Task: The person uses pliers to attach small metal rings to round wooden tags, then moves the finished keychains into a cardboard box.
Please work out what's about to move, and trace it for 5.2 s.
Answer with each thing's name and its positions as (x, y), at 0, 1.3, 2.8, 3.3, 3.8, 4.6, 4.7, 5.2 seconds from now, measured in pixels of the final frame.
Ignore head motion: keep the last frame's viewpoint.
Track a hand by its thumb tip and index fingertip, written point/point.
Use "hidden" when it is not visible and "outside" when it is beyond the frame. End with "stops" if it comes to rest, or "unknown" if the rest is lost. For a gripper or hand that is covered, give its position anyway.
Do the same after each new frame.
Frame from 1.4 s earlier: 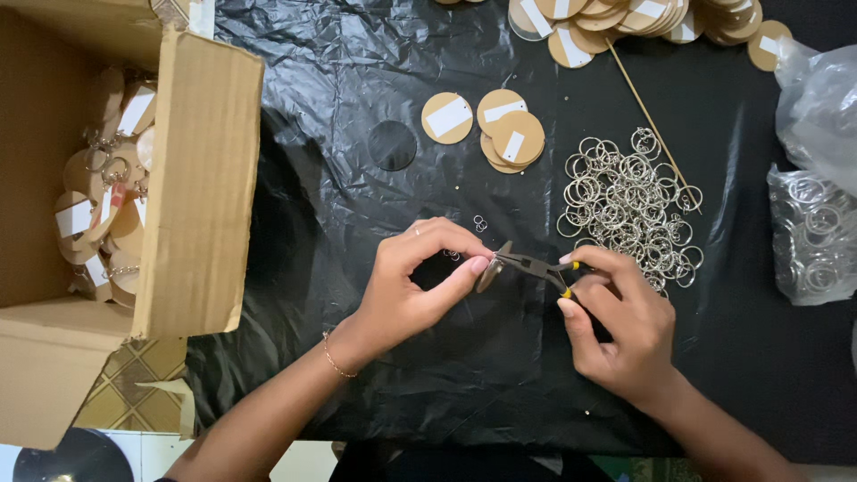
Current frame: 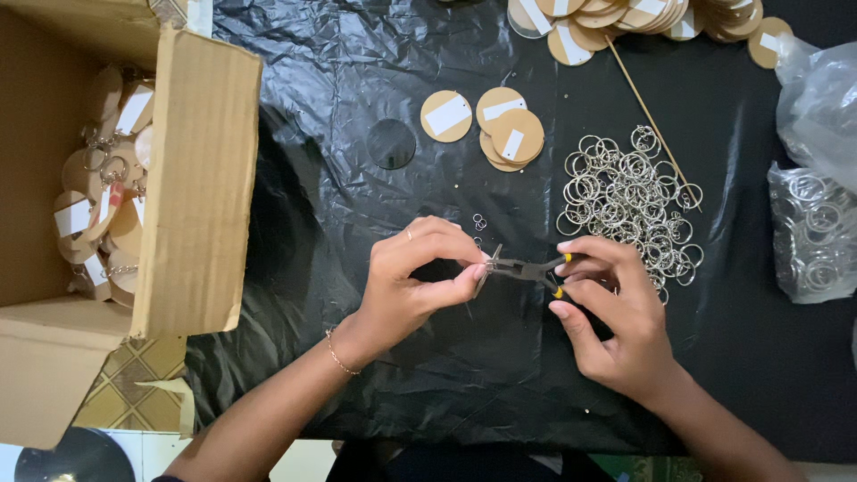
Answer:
needle-nose pliers with yellow and black handles: (530, 272) (545, 271) (484, 326) (486, 321) (501, 285) (502, 295) (505, 290) (526, 262)
round wooden tag with key ring: (487, 270) (281, 230) hidden hidden hidden hidden hidden hidden
round wooden tag with white label: (517, 135) (517, 135) hidden hidden (434, 208) (437, 202) stops
left hand: (485, 266)/(478, 268) (243, 222)/(233, 228) (486, 178)/(549, 143) (500, 139)/(509, 128) (430, 220)/(450, 209) (472, 241)/(464, 242) (471, 236)/(466, 238) (478, 248)/(482, 254)
right hand: (559, 298)/(563, 305) (578, 305)/(570, 312) (520, 340)/(541, 345) (522, 336)/(538, 337) (536, 310)/(551, 320) (539, 317)/(552, 323) (542, 313)/(553, 320) (558, 289)/(570, 298)

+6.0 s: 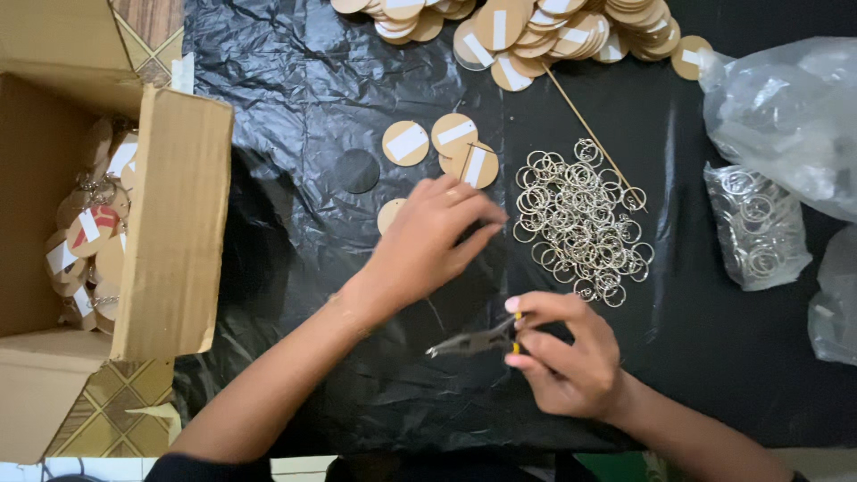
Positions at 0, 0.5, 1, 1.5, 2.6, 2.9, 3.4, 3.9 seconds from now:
needle-nose pliers with yellow and black handles: (478, 341) (475, 365) (464, 379) (456, 407) (470, 360) (500, 280) (486, 272) (490, 268)
small metal jump ring: (431, 352) (424, 381) (413, 396) (408, 432) (420, 374) (457, 276) (446, 268) (452, 264)
metal key ring with short chain: hidden (521, 248) (500, 257) (493, 262) (483, 262) (455, 263) (436, 265) (437, 271)
left hand: (498, 227)/(497, 223) (514, 237)/(505, 240) (487, 240)/(488, 239) (484, 254)/(477, 252) (491, 264)/(485, 259) (467, 273)/(456, 263) (446, 265)/(435, 261) (446, 265)/(440, 262)
right hand: (517, 358)/(519, 344) (524, 382)/(524, 365) (513, 391)/(529, 382) (505, 415)/(516, 395) (513, 369)/(526, 365) (530, 298)/(537, 309) (517, 284)/(519, 304) (522, 280)/(518, 299)

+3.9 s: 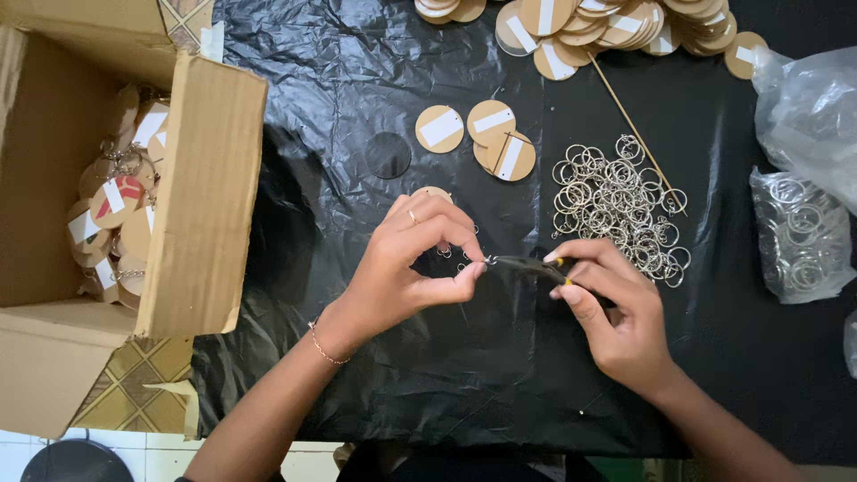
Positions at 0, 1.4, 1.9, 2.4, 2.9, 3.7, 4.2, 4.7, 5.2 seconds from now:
round wooden tag with white label: (430, 202) (460, 248) (462, 249) (459, 255) (464, 259) (472, 260) (466, 255) stops
left hand: (490, 262)/(484, 257) (474, 251)/(482, 242) (479, 263)/(483, 243) (494, 273)/(479, 255) (491, 264)/(481, 261) (491, 262)/(477, 253) (486, 263)/(478, 255) stops
right hand: (565, 281)/(557, 300) (567, 282)/(554, 298) (561, 281)/(549, 299) (557, 285)/(544, 306) (559, 284)/(549, 305) (561, 297)/(576, 318) (568, 287)/(567, 297) stops

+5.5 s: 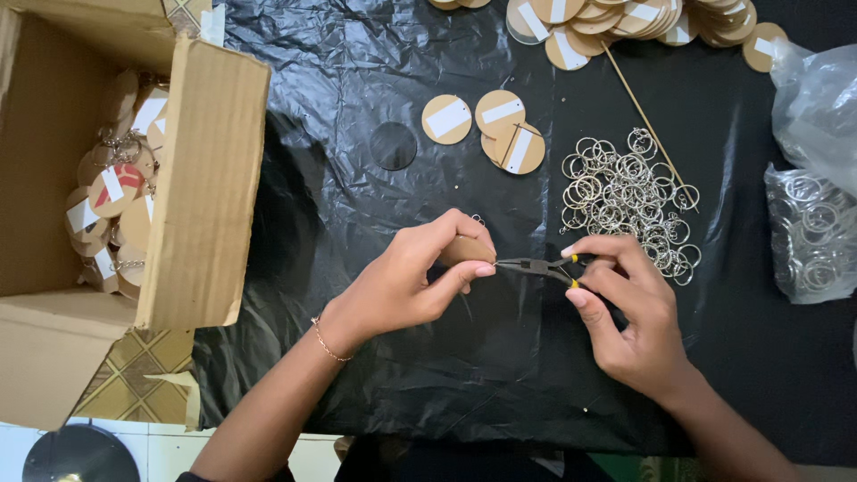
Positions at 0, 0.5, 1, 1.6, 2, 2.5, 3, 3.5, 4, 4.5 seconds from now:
needle-nose pliers with yellow and black handles: (537, 268) (543, 264) (541, 270) (544, 304) (543, 289) (540, 286) (543, 285) (541, 299) (534, 319) (530, 311)
round wooden tag with white label: (467, 253) (476, 262) (479, 284) (483, 316) (475, 283) (476, 278) (477, 266) (480, 275) (478, 297) (476, 294)
small metal jump ring: (495, 264) (503, 251) (501, 274) (498, 304) (500, 286) (499, 278) (504, 276) (504, 293) (495, 316) (492, 308)
metal key ring with short chain: hidden hidden hidden hidden (499, 274) (496, 281) (492, 290) (489, 298) (496, 303) hidden
left hand: (487, 266)/(482, 261) (499, 261)/(486, 249) (487, 262)/(487, 258) (492, 299)/(468, 317) (498, 294)/(490, 285) (495, 283)/(478, 273) (499, 283)/(492, 269) (494, 281)/(490, 282) (501, 338)/(474, 308) (501, 328)/(476, 303)
right hand: (577, 285)/(582, 300) (579, 287)/(580, 309) (576, 295)/(578, 319) (589, 318)/(604, 333) (591, 302)/(593, 317) (585, 299)/(591, 322) (585, 292)/(608, 341) (581, 299)/(552, 327) (568, 312)/(546, 343) (569, 310)/(550, 335)

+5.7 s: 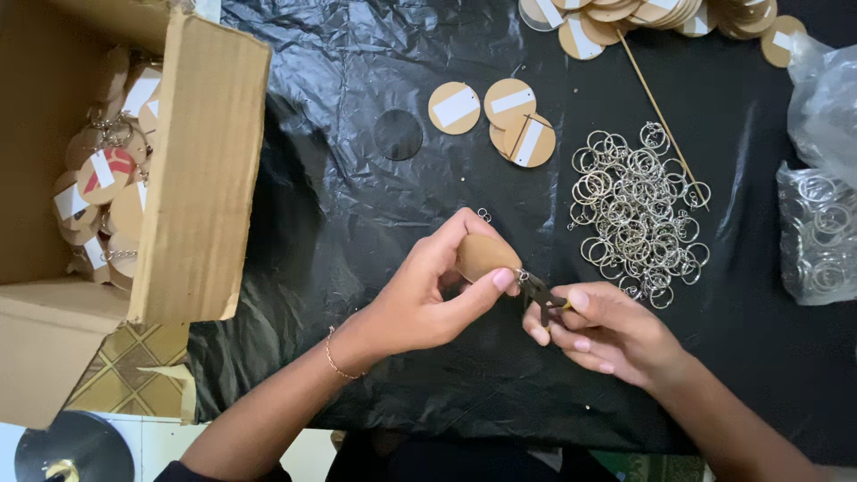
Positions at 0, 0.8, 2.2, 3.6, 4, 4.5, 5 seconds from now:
needle-nose pliers with yellow and black handles: (538, 292) (543, 282) (556, 282) (556, 275) (554, 276) (558, 276) (572, 259)
round wooden tag with white label: (489, 260) (481, 262) hidden (493, 276) (494, 273) (500, 280) (496, 274)
left hand: (510, 275)/(500, 265) (502, 276)/(501, 264) (512, 278)/(501, 273) (509, 270)/(517, 276) (514, 270)/(517, 275) (520, 271)/(520, 275) (511, 263)/(517, 268)
right hand: (572, 294)/(582, 341) (578, 286)/(577, 328) (599, 306)/(607, 323) (596, 298)/(584, 314) (594, 300)/(582, 314) (591, 295)/(594, 318) (605, 287)/(578, 302)

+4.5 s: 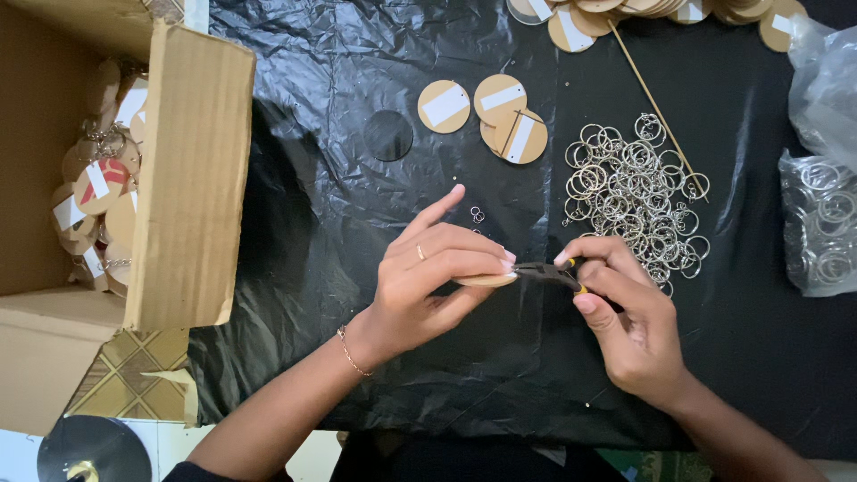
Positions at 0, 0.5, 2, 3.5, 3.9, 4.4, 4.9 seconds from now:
needle-nose pliers with yellow and black handles: (548, 273) (562, 255) (561, 235) (546, 252) (549, 244) (551, 248) (544, 277)
left hand: (504, 270)/(504, 273) (496, 262)/(501, 267) (70, 264)/(90, 308) (27, 120)/(38, 99) (133, 137)/(119, 112) outside/(89, 235) (112, 252)/(144, 242)
right hand: (581, 292)/(586, 314) (595, 283)/(570, 298) (588, 259)/(557, 245) (577, 273)/(544, 254) (583, 267)/(546, 252) (583, 272)/(539, 250) (560, 297)/(544, 306)

